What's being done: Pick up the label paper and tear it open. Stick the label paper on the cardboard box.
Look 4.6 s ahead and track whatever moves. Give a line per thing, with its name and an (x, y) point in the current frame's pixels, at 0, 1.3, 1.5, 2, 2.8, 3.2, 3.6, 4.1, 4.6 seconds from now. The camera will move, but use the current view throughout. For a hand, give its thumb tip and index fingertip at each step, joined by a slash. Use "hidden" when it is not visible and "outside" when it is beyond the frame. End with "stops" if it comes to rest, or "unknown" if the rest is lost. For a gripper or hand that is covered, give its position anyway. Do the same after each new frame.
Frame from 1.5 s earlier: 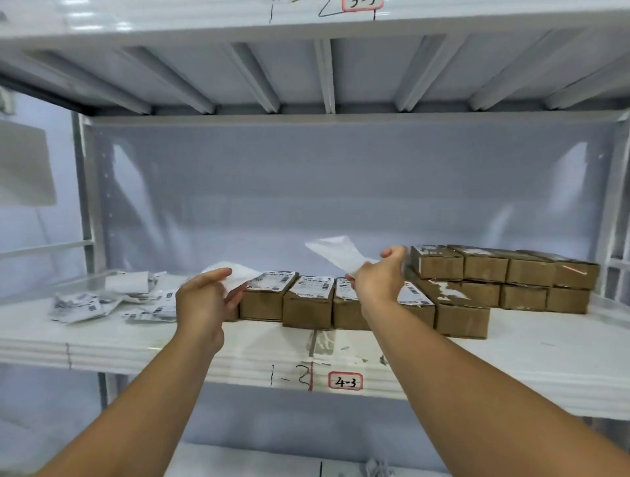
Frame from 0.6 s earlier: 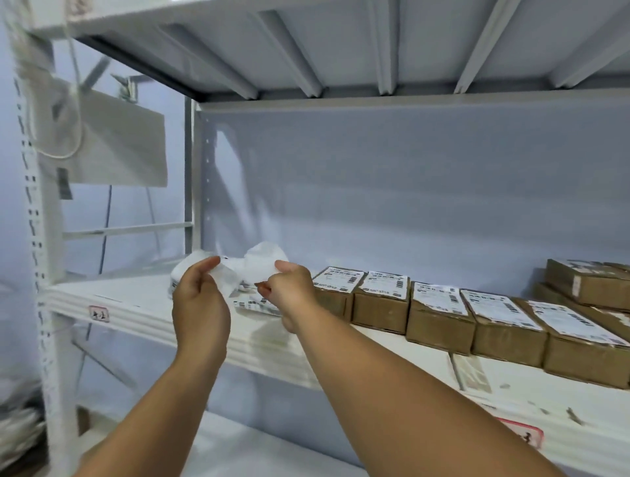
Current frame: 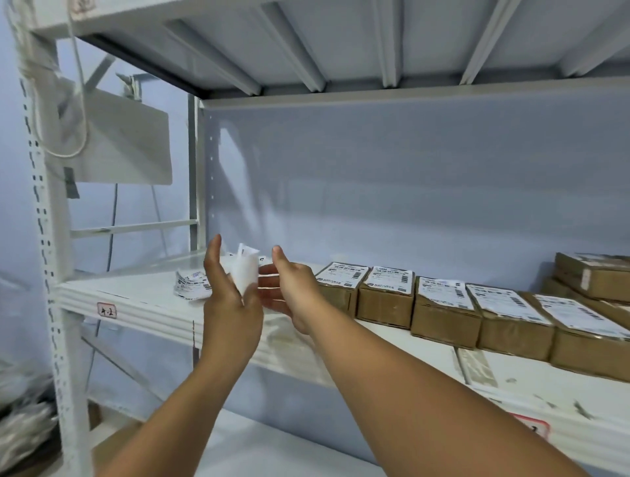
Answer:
white printed shipping label: (244, 268) (596, 298) outside outside outside outside outside outside outside
left hand: (248, 282)/(224, 231) (608, 333)/(601, 294) outside outside outside outside outside outside outside
right hand: (275, 248)/(256, 273) (616, 311)/(592, 283) outside outside outside outside outside outside outside

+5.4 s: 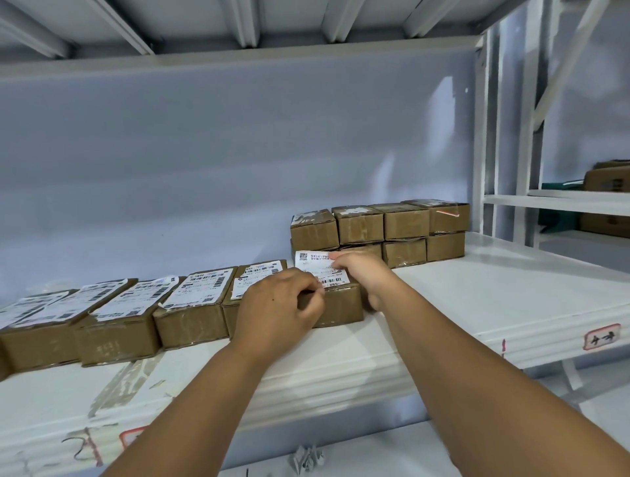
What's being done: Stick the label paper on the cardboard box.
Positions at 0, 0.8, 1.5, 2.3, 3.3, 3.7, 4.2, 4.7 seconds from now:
white printed shipping label: (321, 268) (326, 274) (352, 275) (357, 263) (340, 262) (332, 266) (319, 264) (308, 267)
small brown cardboard box: (335, 299) (335, 299) (352, 305) (365, 285) (348, 284) (341, 289) (323, 285) (311, 290)
left hand: (321, 288)/(322, 293) (332, 267)/(315, 256) (352, 270)/(342, 276) (328, 295)/(337, 266) (330, 297)/(319, 265) (316, 300)/(307, 264) (254, 318)/(258, 299) (245, 311)/(266, 278)
right hand: (333, 268)/(323, 261) (334, 270)/(330, 252) (344, 260)/(354, 253) (410, 259)/(406, 270) (382, 255)/(386, 247) (364, 263)/(359, 258) (326, 274)/(336, 261) (314, 288)/(312, 268)

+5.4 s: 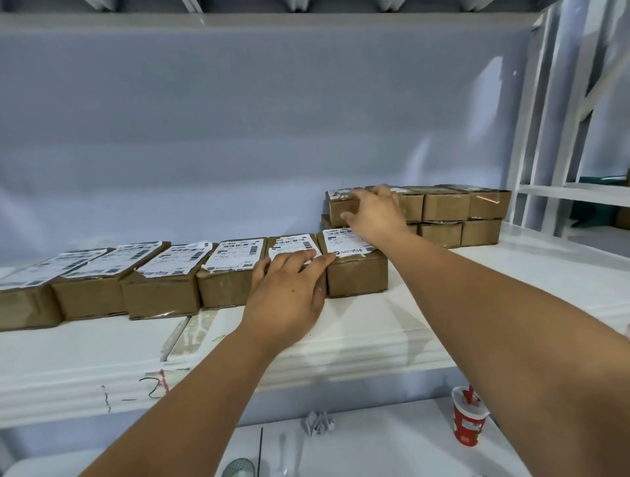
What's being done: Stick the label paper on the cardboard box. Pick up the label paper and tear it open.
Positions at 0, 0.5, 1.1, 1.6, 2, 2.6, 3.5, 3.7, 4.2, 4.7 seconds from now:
small brown cardboard box with label scraps: (344, 208) (333, 208) (389, 187) (414, 241) (400, 255) (412, 258) stops
left hand: (319, 278)/(333, 241) (316, 283)/(331, 250) (319, 282)/(329, 242) (327, 292)/(335, 249) (326, 291)/(336, 244) (190, 288)/(186, 250) outside outside outside outside
right hand: (344, 211)/(352, 191) (325, 209)/(344, 189) (390, 177)/(398, 166) (414, 233)/(422, 219) (396, 256)/(405, 236) (207, 281)/(201, 267) outside outside outside outside

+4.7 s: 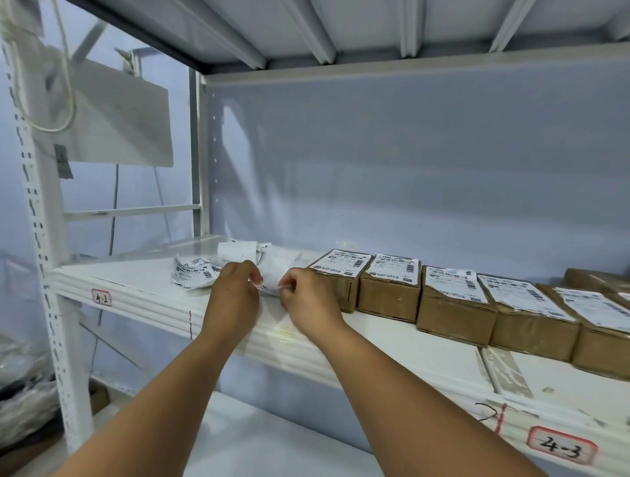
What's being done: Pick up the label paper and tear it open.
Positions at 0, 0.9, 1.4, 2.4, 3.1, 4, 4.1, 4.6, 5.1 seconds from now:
white backing paper: (280, 262) (280, 262) (280, 274) (326, 290) hidden hidden hidden hidden hidden
white printed label with backing: (271, 283) (302, 230) (298, 229) (554, 236) outside outside outside outside outside
left hand: (239, 288)/(257, 278) (249, 289)/(251, 253) (244, 280)/(254, 257) (519, 288)/(515, 261) outside outside outside outside outside
right hand: (285, 287)/(278, 283) (324, 243)/(316, 255) (313, 259)/(304, 237) (559, 274)/(549, 248) outside outside outside outside outside

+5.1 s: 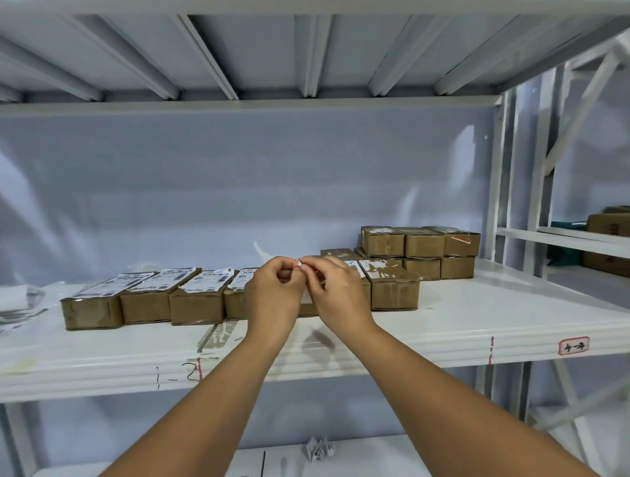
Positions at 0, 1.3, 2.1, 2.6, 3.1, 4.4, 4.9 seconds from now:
white printed label with backing: (281, 259) (285, 293) (295, 311) (289, 295) (283, 285) (286, 271) (281, 276)
left hand: (297, 267)/(306, 269) (288, 279)/(294, 283) (283, 287)/(284, 292) (281, 273)/(280, 284) (272, 268)/(273, 286) (268, 267)/(277, 278) (257, 260)/(272, 278)
right hand: (304, 262)/(297, 263) (294, 272)/(286, 279) (297, 273)/(296, 290) (287, 264)/(285, 283) (288, 266)/(280, 285) (292, 267)/(295, 275) (292, 263)/(295, 275)

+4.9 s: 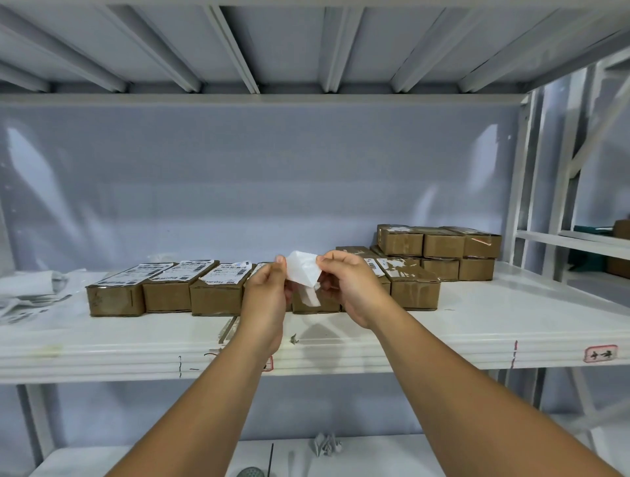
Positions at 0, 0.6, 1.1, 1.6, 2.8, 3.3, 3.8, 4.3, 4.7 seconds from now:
white printed label with backing: (304, 271) (314, 235) (298, 230) (292, 244) (296, 242) (295, 249) (296, 255) (292, 256) (299, 262)
left hand: (280, 254)/(295, 273) (307, 239)/(313, 252) (280, 244)/(281, 263) (269, 253)/(278, 270) (284, 254)/(289, 275) (288, 260)/(296, 277) (282, 262)/(291, 272) (286, 251)/(291, 276) (290, 256)/(296, 276)
right hand: (315, 259)/(319, 270) (322, 243)/(303, 250) (280, 245)/(286, 270) (289, 259)/(292, 279) (279, 257)/(293, 285) (299, 260)/(298, 276) (304, 263)/(303, 275) (295, 261)/(296, 284) (296, 255)/(298, 280)

